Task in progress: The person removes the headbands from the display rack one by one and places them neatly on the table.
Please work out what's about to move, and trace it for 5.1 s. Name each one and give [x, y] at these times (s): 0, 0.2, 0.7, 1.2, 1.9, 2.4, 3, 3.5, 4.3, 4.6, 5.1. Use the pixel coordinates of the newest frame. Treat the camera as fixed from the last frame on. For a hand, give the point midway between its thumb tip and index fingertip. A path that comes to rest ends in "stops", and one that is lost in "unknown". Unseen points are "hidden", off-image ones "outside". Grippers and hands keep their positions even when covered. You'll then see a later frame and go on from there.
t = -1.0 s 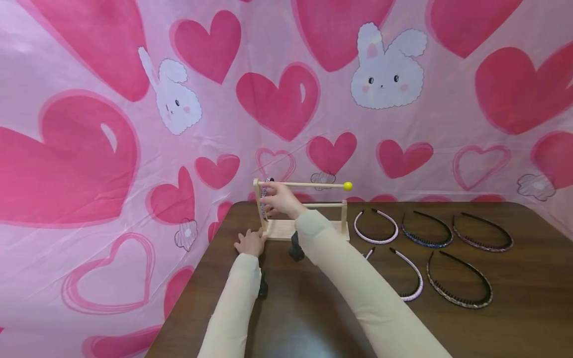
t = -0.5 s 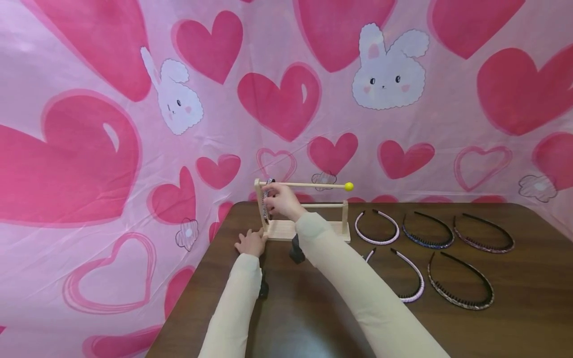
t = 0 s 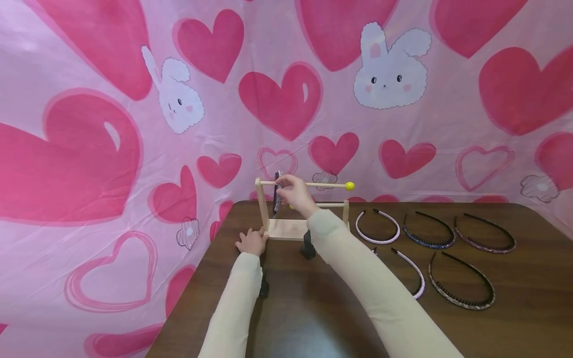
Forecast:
black toothed headband with silvery patterned trim: [277, 193] [281, 187] [292, 177] [306, 172] [335, 169] [359, 168] [397, 168] [431, 177] [469, 192] [487, 200] [512, 223]
right hand: [275, 187] [280, 183] [295, 173] [311, 169] [342, 163] [369, 162] [410, 163] [447, 172] [489, 190] [507, 197] [534, 220]

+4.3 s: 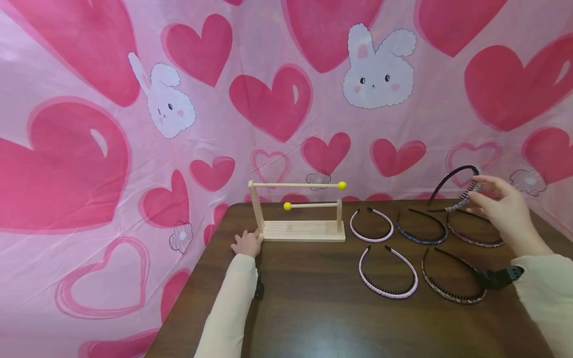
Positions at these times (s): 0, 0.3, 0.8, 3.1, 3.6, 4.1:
black toothed headband with silvery patterned trim: [457, 188] [474, 196] [501, 218] hidden [521, 280] [521, 280]
right hand: [475, 186] [493, 192] [522, 214] unknown

